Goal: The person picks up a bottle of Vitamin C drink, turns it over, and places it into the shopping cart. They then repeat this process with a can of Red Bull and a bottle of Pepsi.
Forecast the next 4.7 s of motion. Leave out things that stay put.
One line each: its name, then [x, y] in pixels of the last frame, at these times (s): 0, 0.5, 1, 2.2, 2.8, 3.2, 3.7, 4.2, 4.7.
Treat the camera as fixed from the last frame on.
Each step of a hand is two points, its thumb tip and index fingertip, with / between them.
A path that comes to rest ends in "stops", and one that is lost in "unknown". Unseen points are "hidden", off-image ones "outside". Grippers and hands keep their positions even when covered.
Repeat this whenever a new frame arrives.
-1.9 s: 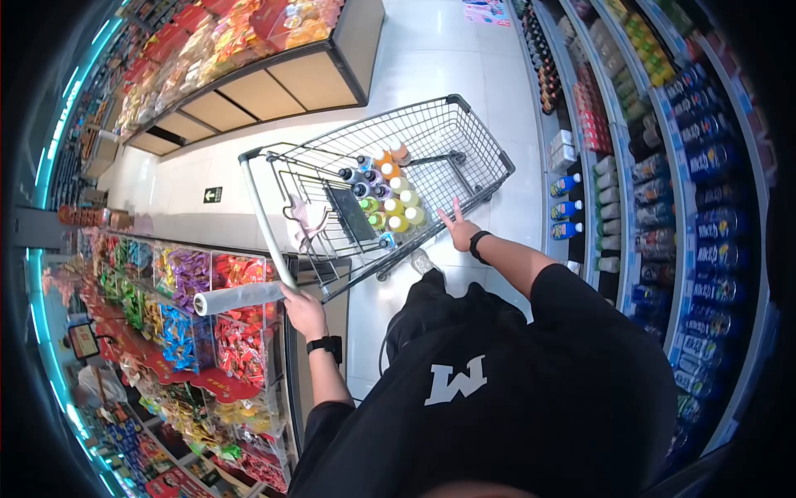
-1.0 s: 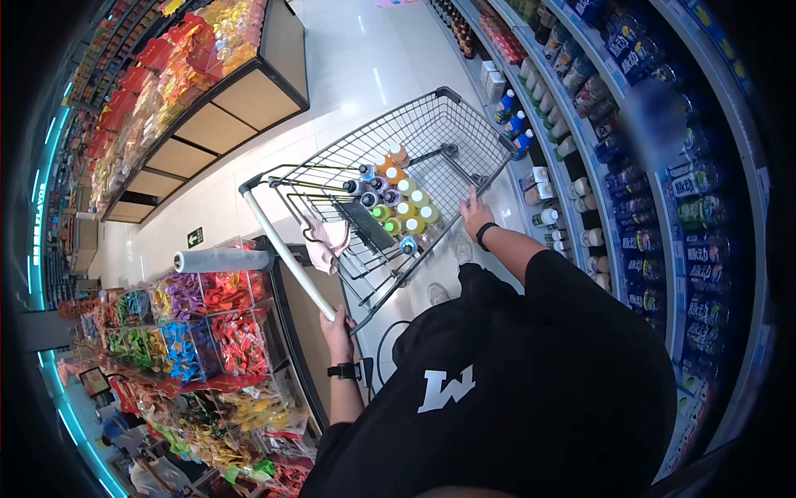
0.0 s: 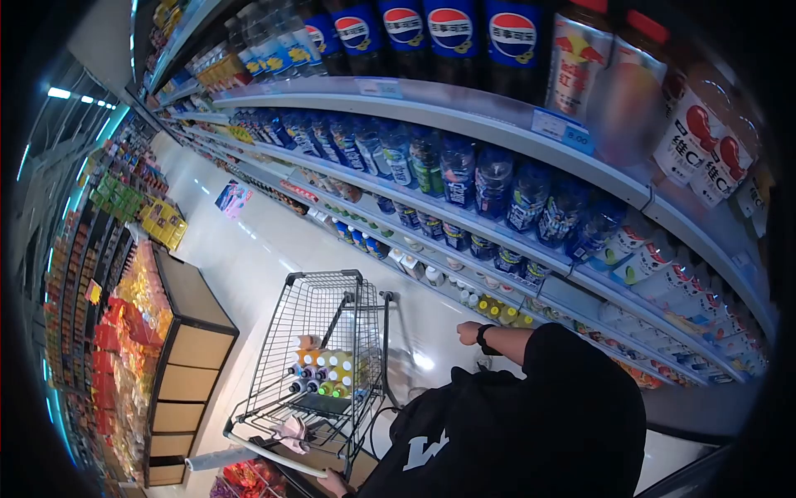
wire shopping cart: [321, 361] [336, 370] [350, 365] [408, 446] stops
cherry Vitamin C drink bottle: [728, 162] [728, 162] [728, 162] [731, 156] [732, 154] [750, 152] [662, 248] [648, 263] [655, 260]
left hand: [322, 465]/[319, 465] [305, 442]/[286, 440] [377, 418]/[375, 410] unknown
right hand: [462, 339]/[459, 335] [507, 362]/[510, 360] [535, 405]/[534, 404] unknown

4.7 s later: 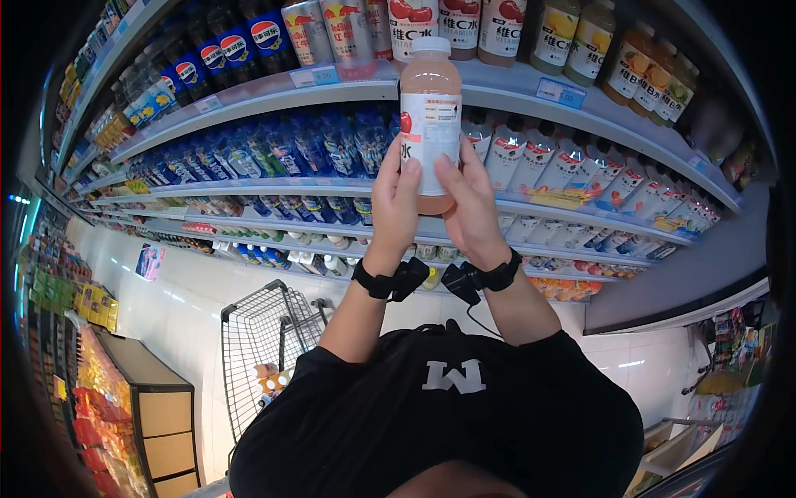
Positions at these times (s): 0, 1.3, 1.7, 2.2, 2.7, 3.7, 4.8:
cherry Vitamin C drink bottle: [430, 127] [413, 134] [413, 134] [408, 140] [382, 182] [256, 354] [279, 364]
left hand: [419, 159]/[411, 129] [411, 162]/[397, 139] [395, 160]/[403, 138] [419, 170]/[409, 146] [396, 207]/[398, 186] [257, 368]/[236, 368] [277, 363]/[272, 366]
right hand: [446, 154]/[445, 120] [442, 148]/[439, 118] [427, 159]/[434, 119] [443, 171]/[448, 132] [421, 203]/[419, 158] [235, 383]/[220, 376] [269, 372]/[260, 367]

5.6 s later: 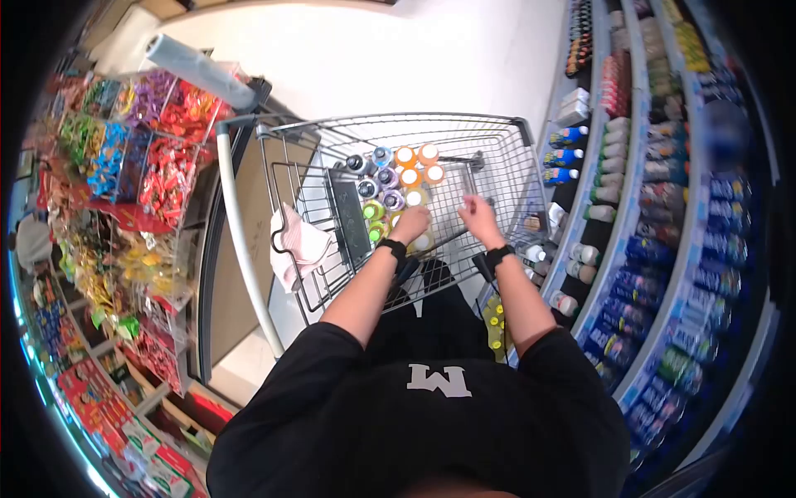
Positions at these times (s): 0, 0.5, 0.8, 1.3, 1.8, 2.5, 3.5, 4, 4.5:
left hand: [426, 217]/[426, 220] [460, 304]/[455, 291] [544, 364]/[545, 349] outside unknown
right hand: [457, 215]/[463, 203] [515, 362]/[522, 353] [522, 438]/[531, 430] outside unknown

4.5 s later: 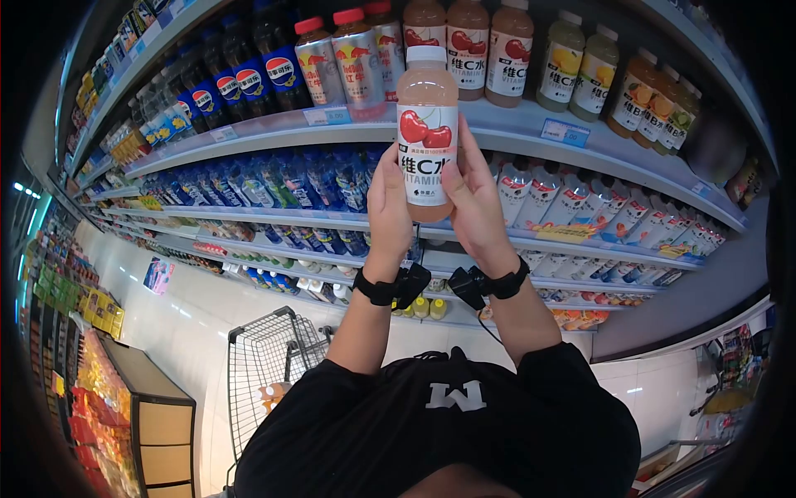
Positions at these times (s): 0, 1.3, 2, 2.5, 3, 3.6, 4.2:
cherry Vitamin C drink bottle: [428, 134] [430, 136] [456, 147] [405, 178] [257, 323] [270, 379] [277, 386]
left hand: [409, 163]/[404, 140] [422, 162]/[415, 141] [449, 167]/[443, 144] [437, 205]/[398, 171] [279, 327]/[247, 313] [282, 378]/[280, 379] [289, 379]/[282, 381]
right hand: [446, 160]/[454, 120] [453, 166]/[460, 125] [471, 167]/[479, 129] [433, 194]/[429, 149] [253, 338]/[233, 317] [267, 384]/[255, 381] [280, 387]/[272, 387]

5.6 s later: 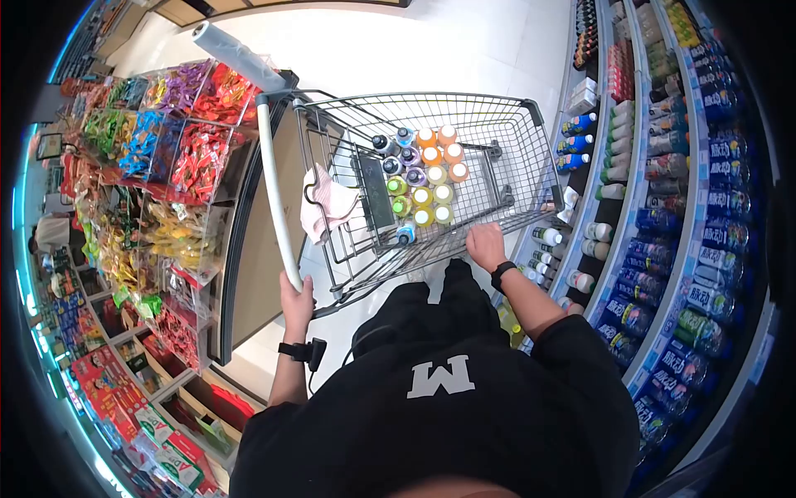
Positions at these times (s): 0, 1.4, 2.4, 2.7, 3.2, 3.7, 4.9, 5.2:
wire shopping cart: [410, 187] [512, 61] [658, 148] stops
left hand: [309, 277]/[298, 269] [371, 107]/[358, 106] [566, 71]/[568, 72] [611, 173]/[612, 176] [651, 315]/[648, 315] unknown
right hand: [470, 234]/[475, 239] [504, 124]/[506, 126] [586, 227]/[591, 228] [593, 270]/[606, 273] [622, 415]/[630, 411] unknown

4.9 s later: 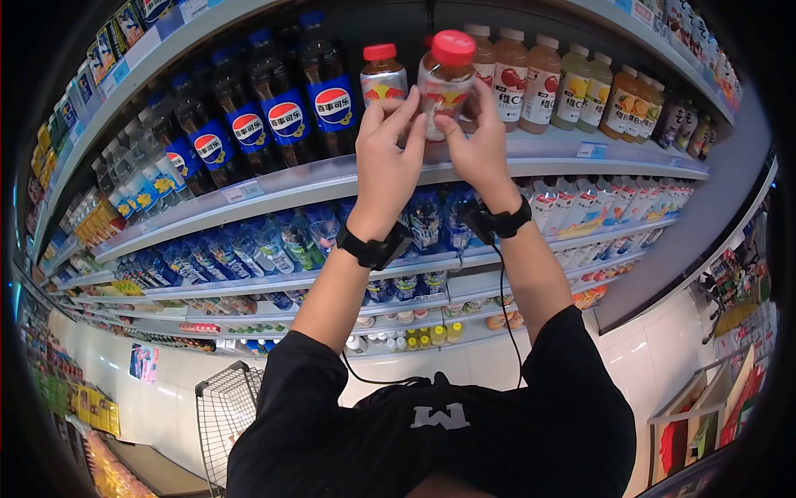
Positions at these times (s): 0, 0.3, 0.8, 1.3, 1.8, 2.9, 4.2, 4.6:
red-capped silver Red Bull bottle: [445, 87] [441, 95] [403, 158] [387, 187] [370, 194] [349, 206] [333, 220] [338, 222]
left hand: [426, 121]/[417, 92] [424, 137]/[399, 84] [365, 194]/[373, 147] [373, 223]/[361, 176] [338, 237]/[349, 190] [339, 239]/[352, 210] [322, 253]/[331, 208] [316, 246]/[329, 209]
right hand: [435, 117]/[466, 77] [434, 121]/[456, 80] [425, 183]/[414, 152] [412, 207]/[399, 176] [380, 221]/[378, 185] [362, 233]/[378, 180] [341, 254]/[369, 193] [337, 259]/[354, 204]

